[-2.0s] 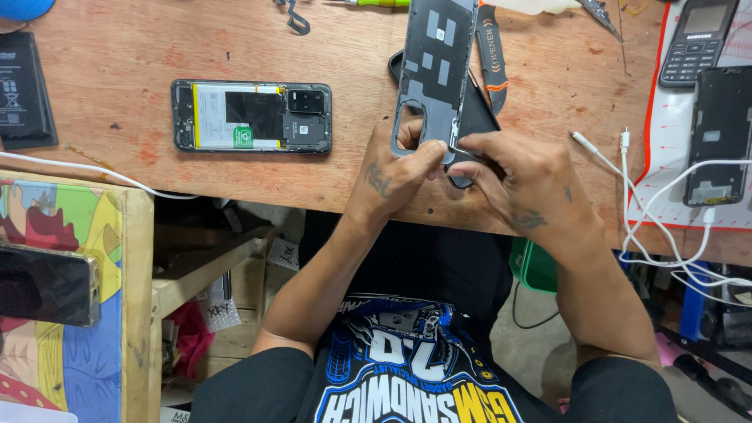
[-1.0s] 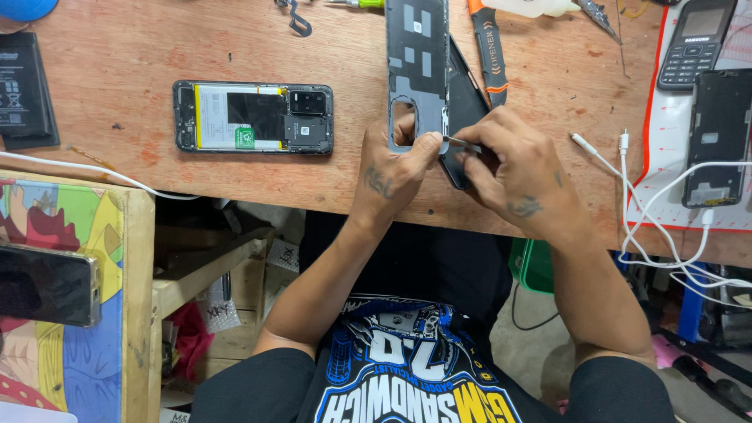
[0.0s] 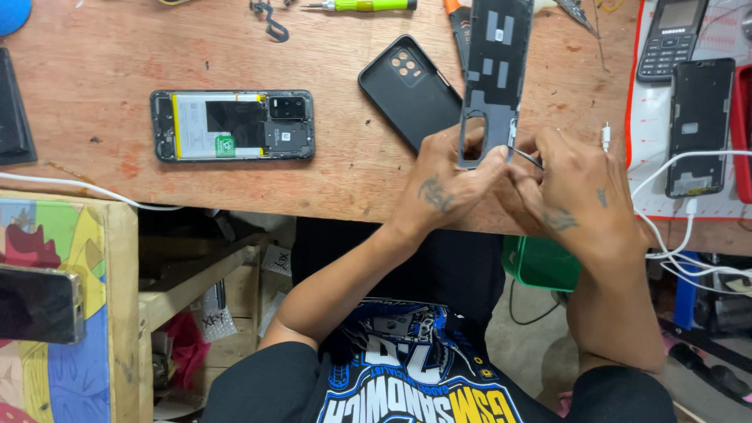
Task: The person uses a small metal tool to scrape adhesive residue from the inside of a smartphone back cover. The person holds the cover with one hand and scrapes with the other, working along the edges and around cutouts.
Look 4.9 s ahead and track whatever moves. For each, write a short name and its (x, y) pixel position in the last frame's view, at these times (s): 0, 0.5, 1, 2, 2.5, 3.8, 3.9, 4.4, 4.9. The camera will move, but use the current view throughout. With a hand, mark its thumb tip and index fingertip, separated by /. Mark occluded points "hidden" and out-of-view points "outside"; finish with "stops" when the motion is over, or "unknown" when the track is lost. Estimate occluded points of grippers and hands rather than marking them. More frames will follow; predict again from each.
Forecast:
gray smartphone back cover: (495, 78) (426, 60) (422, 65) (432, 62) (461, 57) (423, 62) (422, 61) (421, 63) (422, 67)
small thin metal scraping tool: (529, 159) (471, 144) (453, 145) (449, 138) (467, 129) (452, 145) (455, 142) (454, 136) (457, 130)
left hand: (503, 148)/(508, 141) (444, 133)/(452, 134) (430, 144)/(433, 154) (428, 117)/(427, 143) (443, 126)/(444, 131) (425, 118)/(427, 143) (424, 119)/(429, 142) (428, 119)/(426, 148) (428, 125)/(433, 143)
right hand: (508, 163)/(531, 152) (461, 153)/(465, 127) (452, 150)/(457, 141) (441, 137)/(446, 131) (464, 134)/(461, 135) (450, 150)/(453, 122) (451, 147)/(456, 125) (458, 141)/(460, 130) (460, 137)/(454, 120)

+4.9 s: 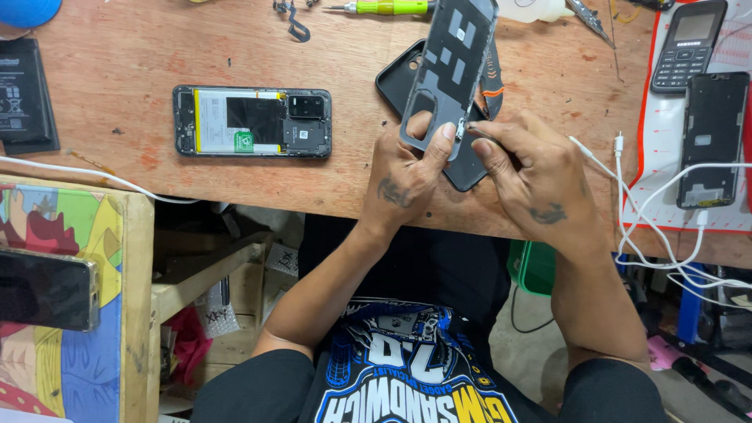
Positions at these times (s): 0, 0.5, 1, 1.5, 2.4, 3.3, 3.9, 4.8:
gray smartphone back cover: (449, 72) (448, 71) (446, 69) (448, 71) (477, 68) (443, 62) stops
right hand: (482, 141)/(476, 125) (469, 155)/(475, 153) (472, 144)/(477, 141) (471, 143)/(472, 130) (483, 138)/(473, 131) (471, 132)/(478, 120) (469, 138)/(482, 133) (464, 134)/(468, 115)

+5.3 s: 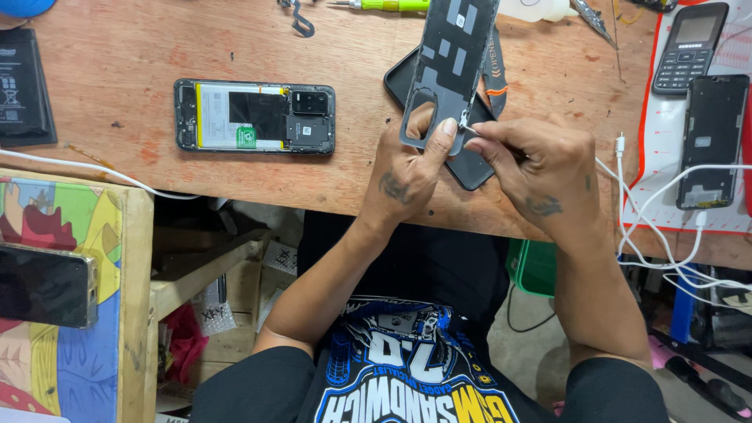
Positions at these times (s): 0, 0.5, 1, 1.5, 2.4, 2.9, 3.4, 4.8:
gray smartphone back cover: (450, 65) (457, 68) (454, 72) (460, 75) (479, 75) (464, 68) stops
right hand: (472, 140)/(480, 128) (477, 138)/(500, 156) (472, 139)/(495, 133) (470, 150)/(475, 122) (483, 141)/(481, 132) (470, 148)/(477, 135) (469, 159)/(478, 138) (479, 145)/(490, 136)

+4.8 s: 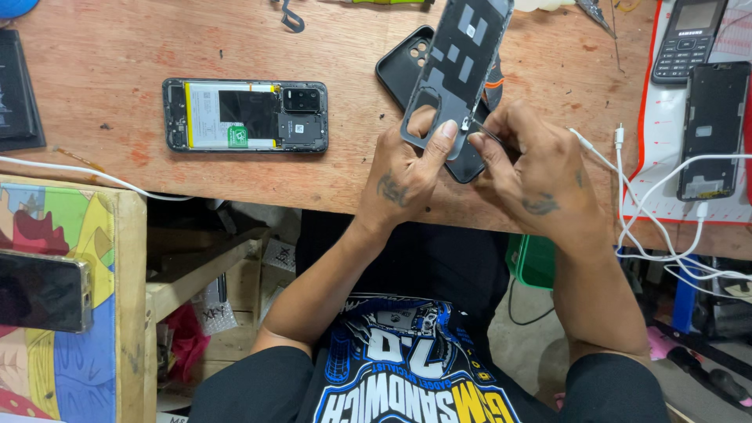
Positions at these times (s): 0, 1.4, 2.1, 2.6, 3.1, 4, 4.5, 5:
gray smartphone back cover: (458, 67) (449, 63) (446, 62) (441, 60) (443, 60) (431, 70) (444, 69) (452, 74)
small thin metal scraping tool: (490, 134) (476, 136) (479, 128) (474, 125) (473, 124) (468, 132) (470, 129) (480, 126)
left hand: (452, 122)/(458, 135) (448, 118)/(459, 140) (450, 117)/(457, 138) (448, 113)/(449, 139) (448, 113)/(453, 138) (436, 106)/(448, 141) (445, 112)/(456, 131) (458, 123)/(462, 137)
right hand: (476, 140)/(487, 131) (469, 146)/(479, 143) (477, 133)/(484, 130) (473, 129)/(481, 126) (474, 129)/(475, 117) (468, 136)/(470, 122) (462, 129)/(461, 117) (478, 123)/(475, 131)

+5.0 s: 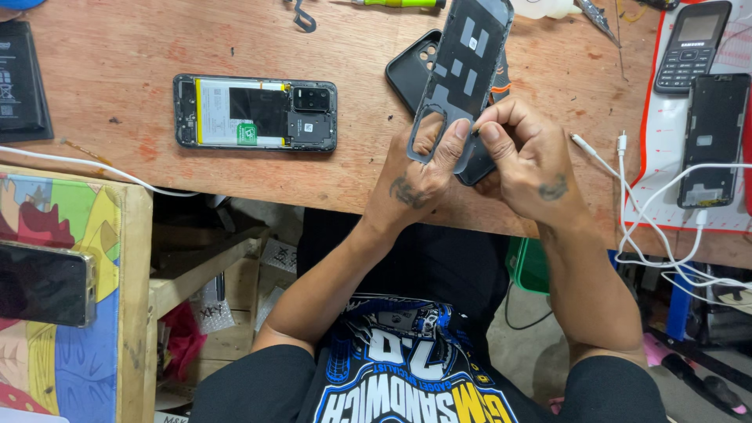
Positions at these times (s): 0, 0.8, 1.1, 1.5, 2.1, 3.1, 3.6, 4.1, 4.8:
gray smartphone back cover: (461, 78) (448, 71) (443, 71) (438, 69) (436, 71) (443, 72) (445, 73) (449, 76) (449, 77)
small thin metal scraping tool: (486, 129) (520, 126) (517, 133) (544, 119) (562, 139) (489, 125) (476, 130) stops
left hand: (466, 125)/(469, 139) (451, 109)/(464, 133) (448, 107)/(455, 141) (445, 108)/(450, 141) (442, 112)/(436, 151) (450, 118)/(462, 136) (445, 119)/(452, 138) (448, 118)/(459, 133) (446, 119)/(459, 129)
right hand: (484, 126)/(481, 134) (501, 131)/(501, 116) (523, 138)/(499, 120) (548, 118)/(535, 118) (545, 140)/(539, 128) (490, 146)/(488, 99) (493, 152)/(477, 128) (491, 136)/(482, 123) (490, 136)/(481, 123)

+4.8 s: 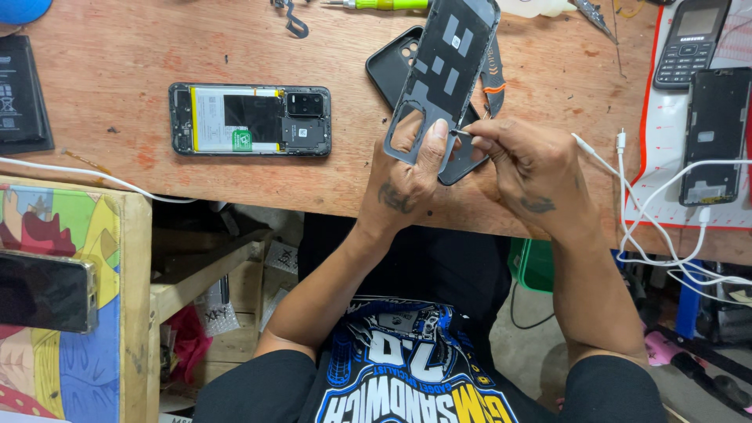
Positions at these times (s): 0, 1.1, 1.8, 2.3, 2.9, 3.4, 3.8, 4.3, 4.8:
small thin metal scraping tool: (469, 134) (473, 131) (469, 131) (469, 128) (470, 124) (470, 125) (476, 127) (486, 128) (483, 119)
left hand: (439, 121)/(453, 131) (439, 124)/(442, 130) (438, 120)/(438, 119) (439, 119)/(441, 124) (432, 120)/(443, 116) (432, 123)/(437, 110) stops
right hand: (484, 138)/(474, 125) (485, 140)/(483, 128) (478, 131)/(478, 123) (478, 131)/(484, 125) (474, 126)/(476, 128) (473, 127)/(476, 124) (467, 140)/(476, 126) (474, 135)/(485, 123) (484, 115)/(485, 116)

